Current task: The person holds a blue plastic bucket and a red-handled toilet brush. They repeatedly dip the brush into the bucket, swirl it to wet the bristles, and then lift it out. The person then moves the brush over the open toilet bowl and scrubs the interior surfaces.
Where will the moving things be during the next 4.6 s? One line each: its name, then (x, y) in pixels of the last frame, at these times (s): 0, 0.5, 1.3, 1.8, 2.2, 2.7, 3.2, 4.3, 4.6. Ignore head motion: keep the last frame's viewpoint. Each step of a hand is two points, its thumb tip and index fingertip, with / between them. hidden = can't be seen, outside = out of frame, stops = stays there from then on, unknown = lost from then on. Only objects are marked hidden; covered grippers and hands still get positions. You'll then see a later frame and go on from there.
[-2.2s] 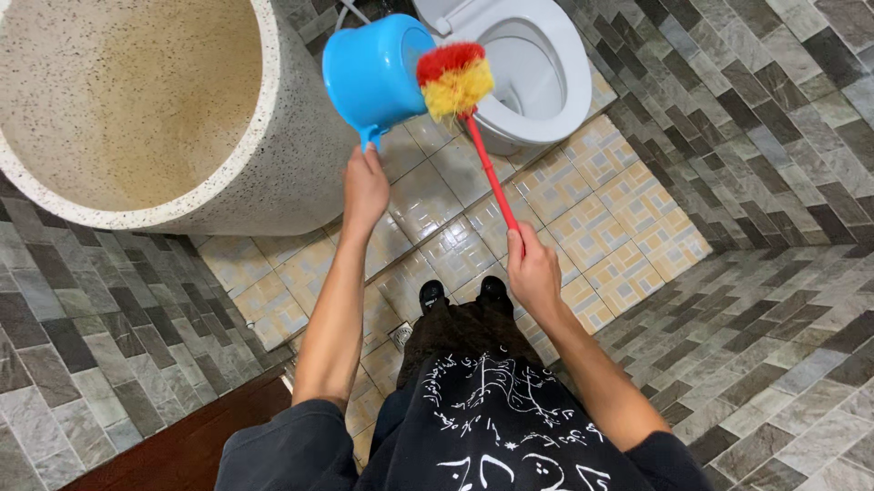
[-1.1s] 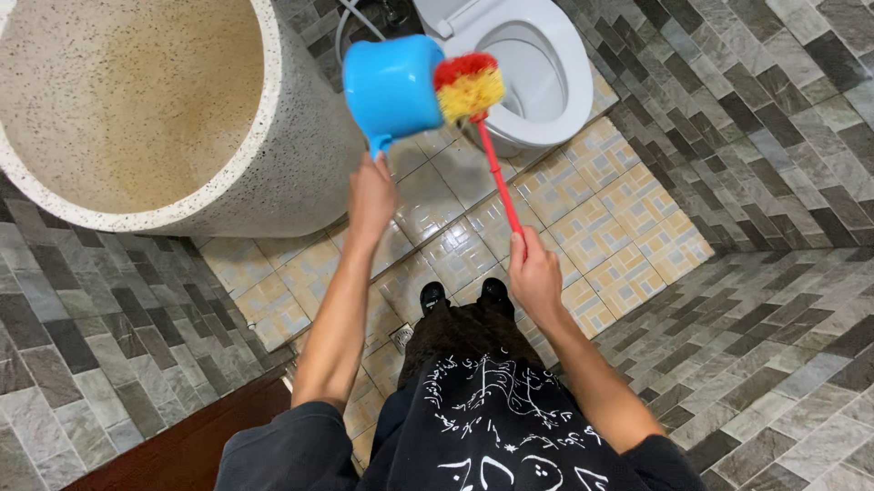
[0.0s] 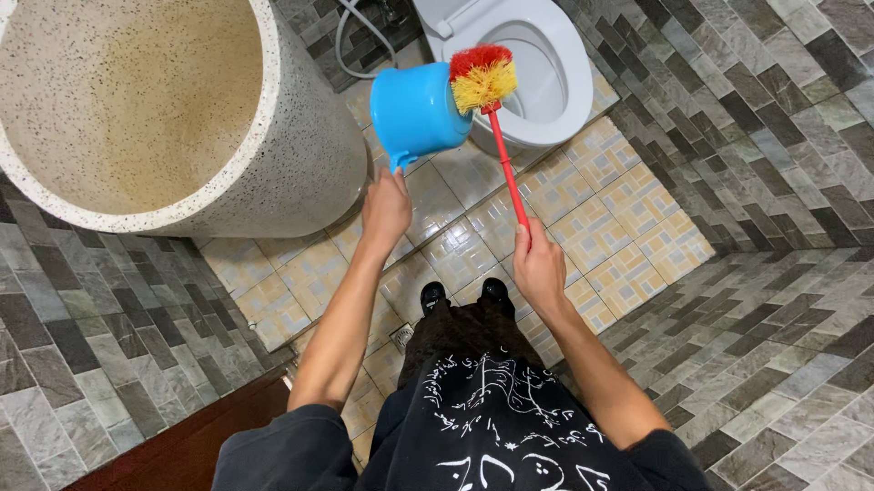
blue plastic dipper bucket: (415, 110) (416, 112) (381, 96) (389, 87) (392, 71) (381, 73) (375, 73) (372, 74) (395, 82)
red and yellow toilet brush: (490, 112) (492, 110) (470, 139) (482, 124) (506, 127) (467, 152) (471, 113) (473, 112) (490, 95)
left hand: (399, 167)/(395, 182) (398, 169)/(393, 180) (365, 154)/(367, 167) (382, 154)/(391, 176) (382, 147)/(397, 166) (385, 149)/(402, 168) (390, 146)/(399, 158) (376, 146)/(381, 156) (392, 155)/(393, 156)
right hand: (520, 226)/(521, 225) (521, 226)/(521, 224) (516, 246)/(518, 246) (527, 234)/(524, 233) (535, 243)/(530, 247) (515, 251)/(515, 248) (510, 232)/(509, 227) (508, 228)/(508, 226) (516, 214)/(516, 214)

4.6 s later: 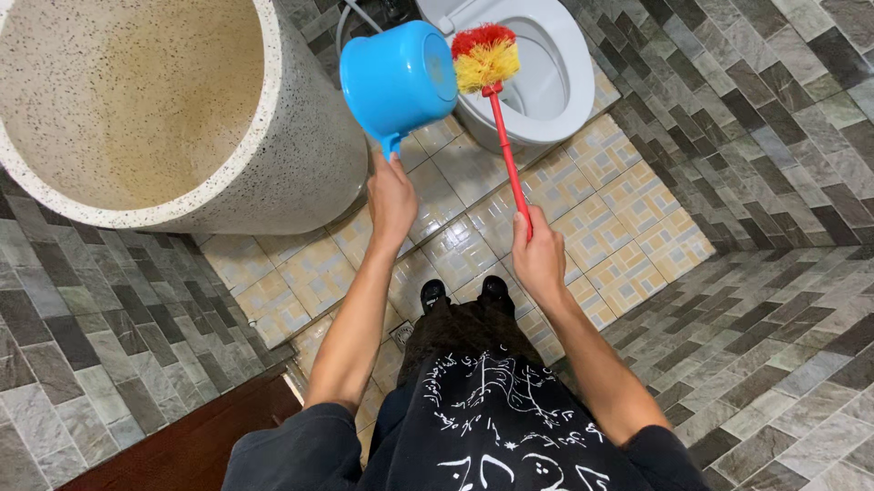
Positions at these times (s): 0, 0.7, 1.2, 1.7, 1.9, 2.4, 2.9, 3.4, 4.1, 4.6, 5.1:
blue plastic dipper bucket: (397, 80) (385, 76) (394, 80) (404, 90) (390, 78) (388, 74) (389, 81) (397, 87) (405, 88) (405, 89) (412, 98)
red and yellow toilet brush: (493, 94) (480, 120) (485, 115) (491, 106) (482, 114) (484, 112) (481, 114) (486, 117) (492, 106) (491, 113) (494, 113)
right hand: (519, 214)/(519, 213) (508, 233)/(508, 232) (512, 226)/(514, 225) stops

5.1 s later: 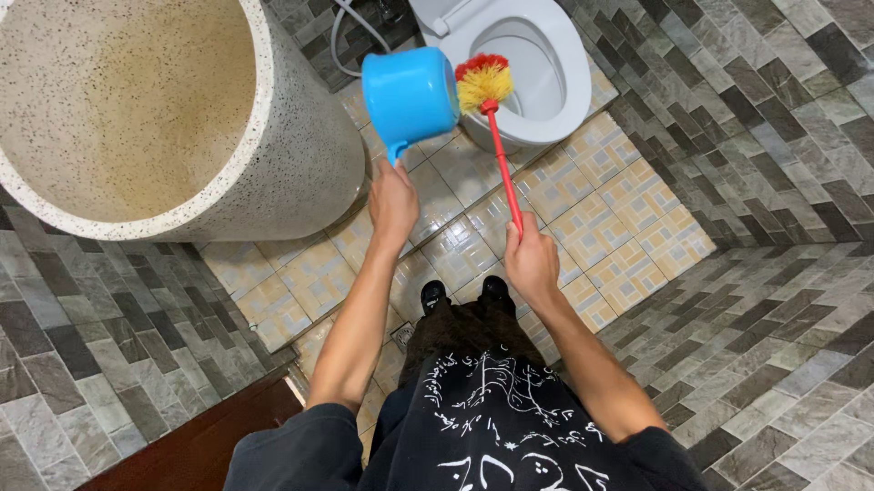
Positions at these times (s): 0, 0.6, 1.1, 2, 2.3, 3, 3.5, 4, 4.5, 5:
blue plastic dipper bucket: (408, 97) (412, 107) (378, 90) (403, 100) (419, 102) (400, 85) stops
red and yellow toilet brush: (490, 110) (490, 110) (449, 137) (472, 113) (490, 101) (480, 117) (482, 119) (480, 117) stops
left hand: (400, 161)/(393, 170) (401, 169)/(398, 179) (377, 152)/(375, 165) (388, 158)/(379, 167) (398, 163)/(388, 170) (383, 152)/(373, 158) stops
right hand: (510, 223)/(515, 219) (513, 220)/(518, 214) (500, 244)/(500, 242) (505, 231)/(510, 232) (510, 221)/(514, 232) (506, 235)/(512, 243) (505, 239)/(514, 248) (506, 235)/(516, 242) stops

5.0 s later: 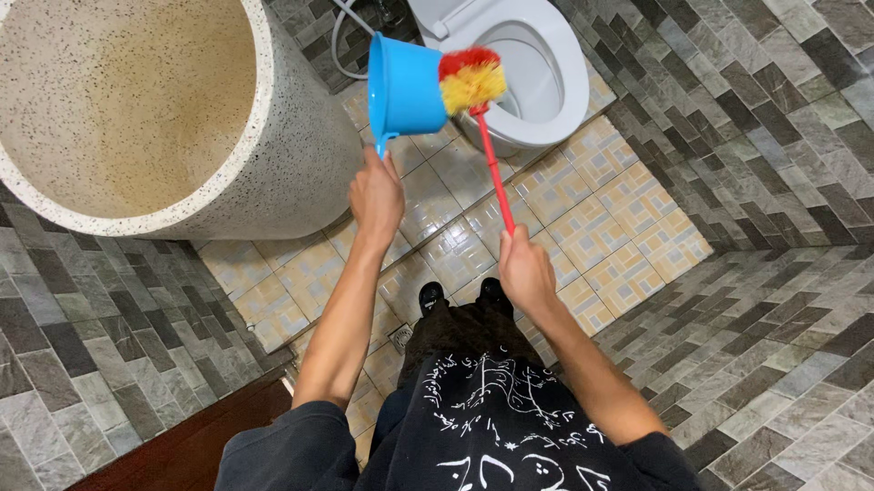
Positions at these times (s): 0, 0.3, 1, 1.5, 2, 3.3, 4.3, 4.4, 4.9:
blue plastic dipper bucket: (404, 90) (400, 90) (410, 97) (407, 98) (406, 100) (386, 92) (387, 91) (392, 95) (383, 89)
red and yellow toilet brush: (479, 113) (473, 116) (484, 112) (483, 112) (481, 113) (454, 126) (452, 133) (454, 126) (442, 131)
right hand: (502, 232)/(513, 238) (497, 235)/(508, 239) (502, 232)/(512, 237) (502, 233)/(515, 239) (499, 234)/(513, 238) (483, 248)/(499, 250) (480, 252)/(496, 254) (482, 244)/(497, 249) (477, 250)/(492, 252)

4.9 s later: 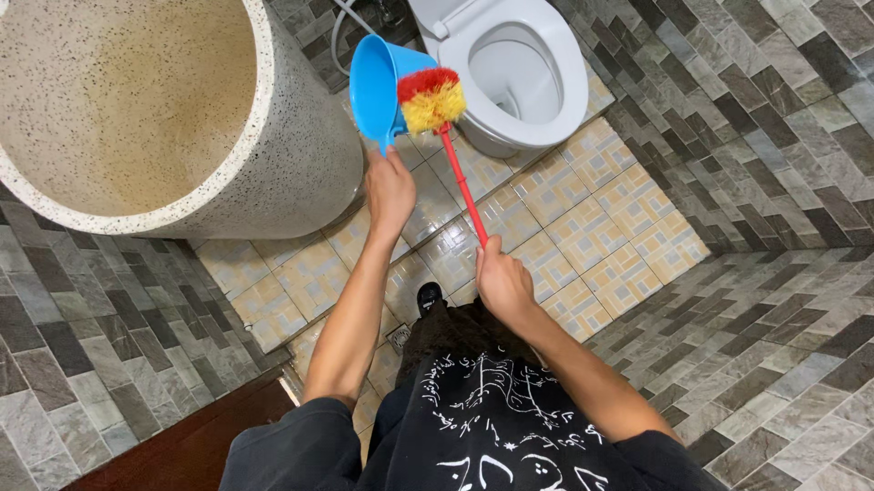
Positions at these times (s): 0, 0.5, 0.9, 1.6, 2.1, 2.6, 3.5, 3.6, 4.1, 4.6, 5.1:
blue plastic dipper bucket: (384, 89) (400, 65) (402, 62) (435, 110) (456, 101) (465, 94) (410, 61) (410, 80) stops
red and yellow toilet brush: (442, 131) (423, 180) (467, 154) (455, 99) (450, 108) (445, 117) (455, 117) (460, 98) (472, 86) (487, 82) (486, 85)
left hand: (391, 146)/(392, 159) (392, 131)/(399, 138) (376, 131)/(397, 142) (407, 149)/(424, 162) (404, 141)/(424, 156) (407, 146)/(429, 159) (401, 147)/(422, 158) (398, 146)/(420, 157) (398, 150)/(419, 163) (402, 150)/(410, 169) (399, 150)/(407, 172)
right hand: (477, 250)/(491, 252) (475, 260)/(490, 264) (514, 254)/(513, 261) (492, 223)/(495, 232) (485, 221)/(488, 230) (482, 226)/(486, 234) (489, 224)/(490, 232) (491, 214)/(492, 224) (498, 209)/(497, 220) stops

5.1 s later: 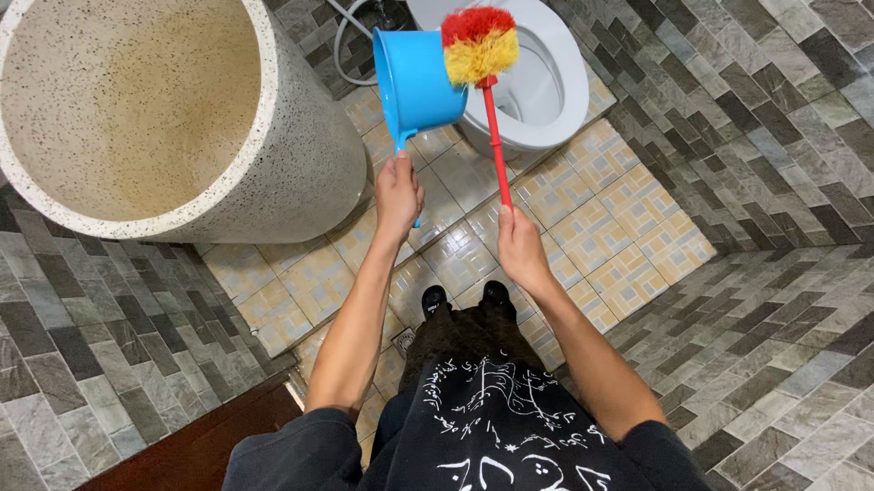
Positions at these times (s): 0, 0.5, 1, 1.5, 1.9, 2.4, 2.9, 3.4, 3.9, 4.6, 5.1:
blue plastic dipper bucket: (417, 82) (406, 83) (407, 86) (429, 91) (402, 87) (412, 70) (414, 62) (403, 64) (412, 87) (412, 88) (410, 80)
red and yellow toilet brush: (486, 85) (468, 103) (473, 94) (490, 72) (473, 132) (479, 139) (467, 135) (468, 126) (476, 111) (490, 131) (496, 142)
left hand: (401, 152)/(410, 173) (396, 150)/(411, 168) (395, 155)/(411, 172) (401, 158)/(411, 179) (390, 151)/(405, 170) (404, 135)/(422, 154) (414, 134)/(434, 155) (402, 144)/(431, 156) (419, 158)/(438, 174) (411, 158)/(433, 175) (411, 151)/(435, 170)
right hand: (504, 209)/(503, 225) (496, 220)/(495, 229) (498, 212)/(496, 224) (509, 201)/(507, 222) (496, 239)/(495, 249) (503, 240)/(506, 249) (501, 234)/(506, 240) (498, 234)/(500, 245) (503, 229)/(502, 241) (504, 243)/(502, 254) (511, 250)/(508, 262)

